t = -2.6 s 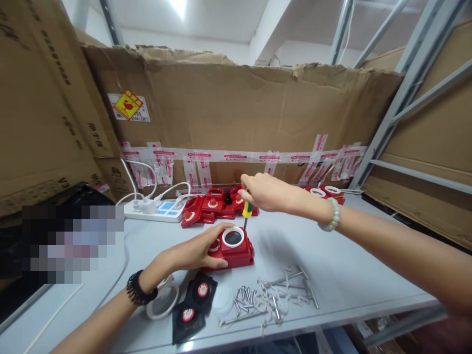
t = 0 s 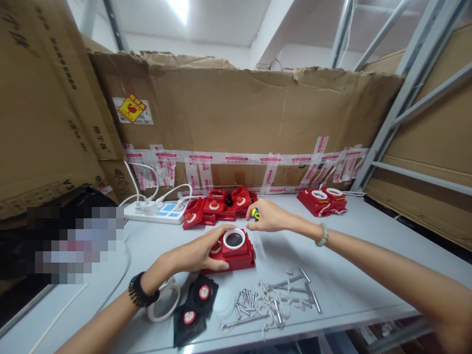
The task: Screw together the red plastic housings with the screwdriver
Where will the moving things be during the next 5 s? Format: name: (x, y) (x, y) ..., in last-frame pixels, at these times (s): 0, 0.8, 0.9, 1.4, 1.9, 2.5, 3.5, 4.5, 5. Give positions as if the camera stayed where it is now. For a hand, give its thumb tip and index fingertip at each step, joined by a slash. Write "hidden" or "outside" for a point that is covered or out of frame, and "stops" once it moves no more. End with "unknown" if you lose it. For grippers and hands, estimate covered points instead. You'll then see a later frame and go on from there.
green and yellow screwdriver: (256, 214) (257, 217) (259, 237) (265, 239) (252, 263) (268, 223) (251, 228) (251, 230) (254, 236)
left hand: (226, 267)/(237, 231) (226, 267)/(236, 230) (226, 267)/(236, 230) (230, 258)/(236, 224) (215, 266)/(229, 224) (228, 263)/(234, 221) (238, 266)/(242, 223) stops
right hand: (249, 225)/(249, 222) (252, 232)/(249, 231) (255, 252)/(254, 253) (256, 249)/(252, 250) (255, 270)/(251, 270) (252, 227)/(244, 229) (243, 204)/(242, 204) (238, 211)/(260, 216) (250, 225)/(261, 228)

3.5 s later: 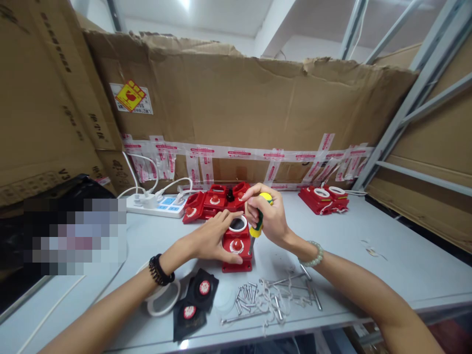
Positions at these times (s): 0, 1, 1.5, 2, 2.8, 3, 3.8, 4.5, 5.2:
green and yellow screwdriver: (257, 225) (256, 228) (260, 235) (257, 236) (261, 233) (256, 232) (255, 234) (261, 233) (256, 229)
right hand: (249, 200)/(248, 200) (244, 208)/(265, 213) (257, 223)/(267, 225) (248, 230)/(253, 225) (249, 212)/(268, 212) (246, 216)/(258, 216) (247, 221)/(254, 213) (247, 219)/(266, 212) (255, 224)/(252, 212)

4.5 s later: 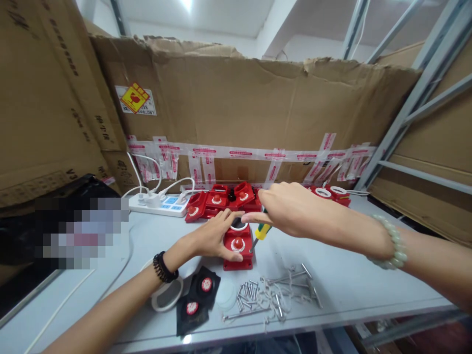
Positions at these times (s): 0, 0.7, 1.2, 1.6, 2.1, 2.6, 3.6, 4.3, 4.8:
green and yellow screwdriver: (262, 231) (257, 227) (259, 234) (258, 230) (257, 234) (258, 228) (260, 217) (260, 245) (260, 270)
right hand: (249, 218)/(267, 211) (257, 222)/(253, 210) (258, 236)/(256, 221) (258, 223)/(260, 213) (263, 234)/(255, 221) (254, 229)/(260, 215) (260, 221)/(255, 212) (250, 254)/(257, 252) (264, 279)/(262, 281)

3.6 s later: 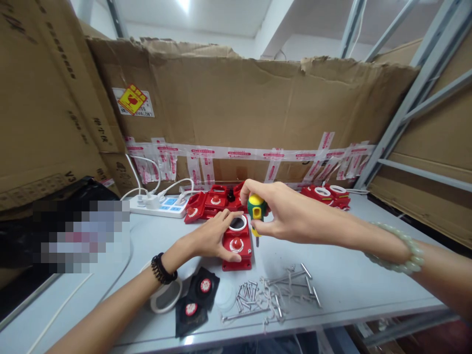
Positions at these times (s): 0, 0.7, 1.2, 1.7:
green and yellow screwdriver: (256, 217) (258, 245) (258, 270) (281, 223)
right hand: (256, 221)/(251, 212) (248, 254)/(255, 252) (262, 279)/(260, 281) (251, 205)/(251, 214)

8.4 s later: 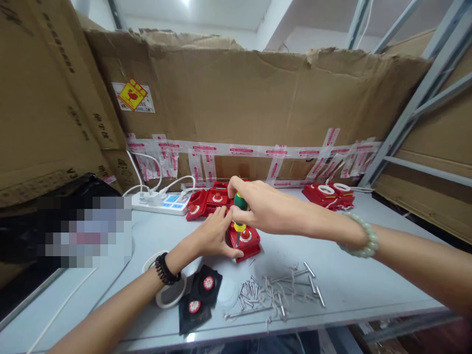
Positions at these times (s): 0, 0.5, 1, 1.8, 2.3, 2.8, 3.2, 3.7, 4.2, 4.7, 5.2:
green and yellow screwdriver: (240, 220) (237, 215) hidden hidden (261, 258) (276, 238) (296, 235) (284, 232) (309, 220) (317, 225) (316, 231)
red housing cover with white ring: hidden (243, 231) (241, 230) (237, 227) (242, 228) (242, 225) (223, 208) (239, 216) (279, 196) (288, 204) (284, 209)
red housing base: hidden (247, 249) (243, 250) (236, 252) (245, 248) (246, 247) (248, 239) stops
black rubber pad with red button: hidden hidden hidden hidden hidden hidden hidden hidden (238, 217) (236, 213) (209, 271)
right hand: (233, 209)/(235, 204) (233, 209)/(228, 200) (240, 237)/(244, 243) (245, 254)/(246, 256) (261, 262)/(259, 263) (265, 241)/(262, 243) (257, 211)/(256, 215) (240, 196)/(252, 208) (272, 182)/(269, 188) (278, 192)/(277, 199) (275, 198)/(277, 208)

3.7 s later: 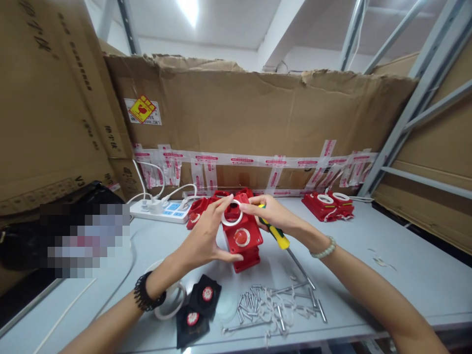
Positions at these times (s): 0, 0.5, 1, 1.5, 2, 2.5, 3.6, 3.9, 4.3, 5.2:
green and yellow screwdriver: (282, 241) (305, 230) (313, 235) (312, 241) stops
red housing cover with white ring: (239, 225) (277, 206) (285, 214) (282, 219) (282, 220) (282, 220) (280, 222) stops
black rubber pad with red button: (192, 323) (192, 323) (192, 323) (192, 323) (192, 323) (192, 323) (187, 327) (180, 310) stops
black rubber pad with red button: (206, 294) (206, 294) (206, 294) (206, 294) (206, 294) (206, 294) (202, 303) (192, 287) (194, 282) (194, 282)
black rubber pad with red button: hidden (238, 226) (236, 222) (209, 280) (205, 292) (214, 299) (203, 282) (194, 270) stops
white plastic ring: (170, 302) (170, 302) (170, 302) (170, 302) (170, 302) hidden hidden hidden (162, 288) (159, 291)
white plastic ring: (161, 284) (161, 284) (161, 284) (161, 284) (161, 284) (161, 284) (161, 284) (151, 266) (158, 273) (158, 279)
translucent plastic disc: hidden hidden hidden (218, 276) (210, 283) (229, 283) (226, 302) stops
left hand: (243, 258)/(234, 197) (239, 229)/(242, 210) (240, 229)/(246, 219) (207, 298)/(221, 283) (203, 282)/(215, 276) (224, 288)/(238, 282) (190, 353)/(212, 288) (186, 310)/(205, 276) (170, 267)/(179, 244) (158, 304)/(176, 266)
right hand: (240, 206)/(251, 217) (270, 193)/(268, 198) (276, 202)/(276, 209) (273, 209)/(275, 218) (273, 209)/(275, 218) (273, 209)/(275, 218) (270, 212)/(273, 221) (268, 212)/(272, 221) (268, 214)/(275, 224) (268, 215)/(275, 224)

